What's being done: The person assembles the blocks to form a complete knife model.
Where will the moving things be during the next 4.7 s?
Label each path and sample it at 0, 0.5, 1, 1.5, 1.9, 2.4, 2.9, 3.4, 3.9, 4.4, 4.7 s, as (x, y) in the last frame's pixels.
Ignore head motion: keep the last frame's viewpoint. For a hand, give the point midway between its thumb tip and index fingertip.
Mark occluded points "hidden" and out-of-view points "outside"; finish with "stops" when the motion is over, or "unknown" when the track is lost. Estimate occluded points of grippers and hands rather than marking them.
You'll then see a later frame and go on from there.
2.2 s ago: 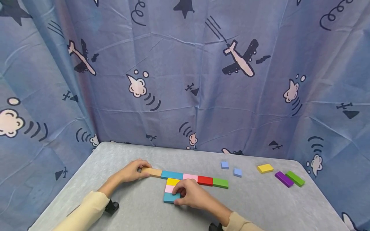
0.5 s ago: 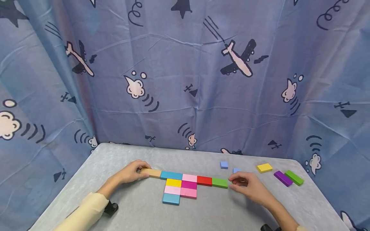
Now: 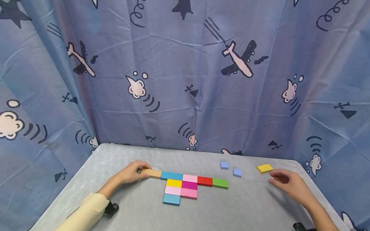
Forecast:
purple rectangular block: (283, 179) (283, 179) (283, 178) (281, 178) (271, 176) (251, 179) (232, 189) (215, 197) (199, 200) (191, 202) (189, 201)
right hand: (274, 177) (290, 176) (289, 178) (288, 180) (276, 177) (256, 180) (238, 189) (221, 198) (205, 200) (197, 202) (195, 201)

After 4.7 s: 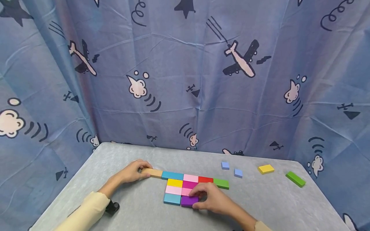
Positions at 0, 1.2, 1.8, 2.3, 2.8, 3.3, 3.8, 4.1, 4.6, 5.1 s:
left hand: (158, 172) (158, 172) (158, 172) (166, 171) (183, 192) stops
right hand: (196, 201) (200, 203) (204, 199) (231, 187) (258, 177) (270, 169) (269, 168) (268, 169) (268, 171) (265, 173)

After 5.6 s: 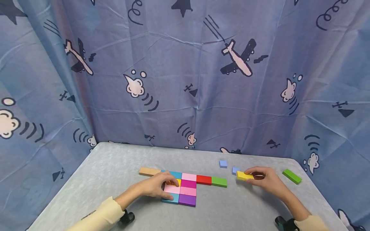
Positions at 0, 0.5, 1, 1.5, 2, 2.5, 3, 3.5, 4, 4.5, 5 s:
yellow rectangular block: (245, 176) (227, 185) (213, 186) (206, 185) stops
right hand: (250, 176) (232, 184) (218, 187) (212, 185) (210, 186) (209, 187) (214, 186) (213, 185) (226, 180) (265, 180) (294, 177)

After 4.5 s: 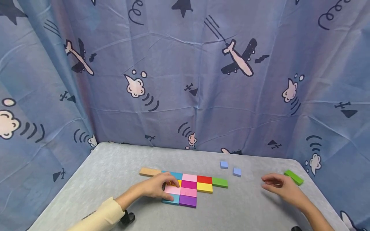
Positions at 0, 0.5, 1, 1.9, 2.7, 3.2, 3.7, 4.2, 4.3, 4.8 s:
green rectangular block: (294, 177) (294, 177) (294, 177) (294, 177) (283, 176) (268, 181) (250, 186) (236, 191) (234, 193) (220, 196)
right hand: (267, 181) (296, 178) (297, 176) (297, 177) (286, 177) (273, 181) (255, 186) (242, 192) (239, 194) (226, 197)

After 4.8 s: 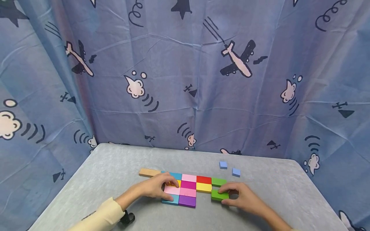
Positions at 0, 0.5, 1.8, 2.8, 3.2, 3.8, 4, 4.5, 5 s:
green rectangular block: (220, 196) (210, 196) (205, 195) stops
right hand: (225, 197) (215, 197) (211, 197) (216, 196) (217, 194) (240, 173) (244, 171) (241, 171) (242, 173)

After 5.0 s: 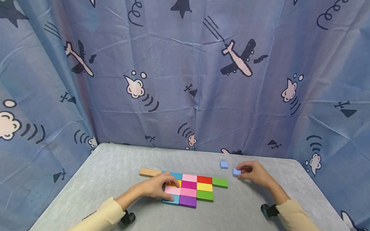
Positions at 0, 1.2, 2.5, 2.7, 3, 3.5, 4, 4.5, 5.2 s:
small light blue square block: (237, 173) (223, 185) (217, 189) stops
right hand: (242, 173) (229, 185) (222, 189) (222, 190) (222, 189) (225, 180) (233, 165) (229, 164) (227, 171)

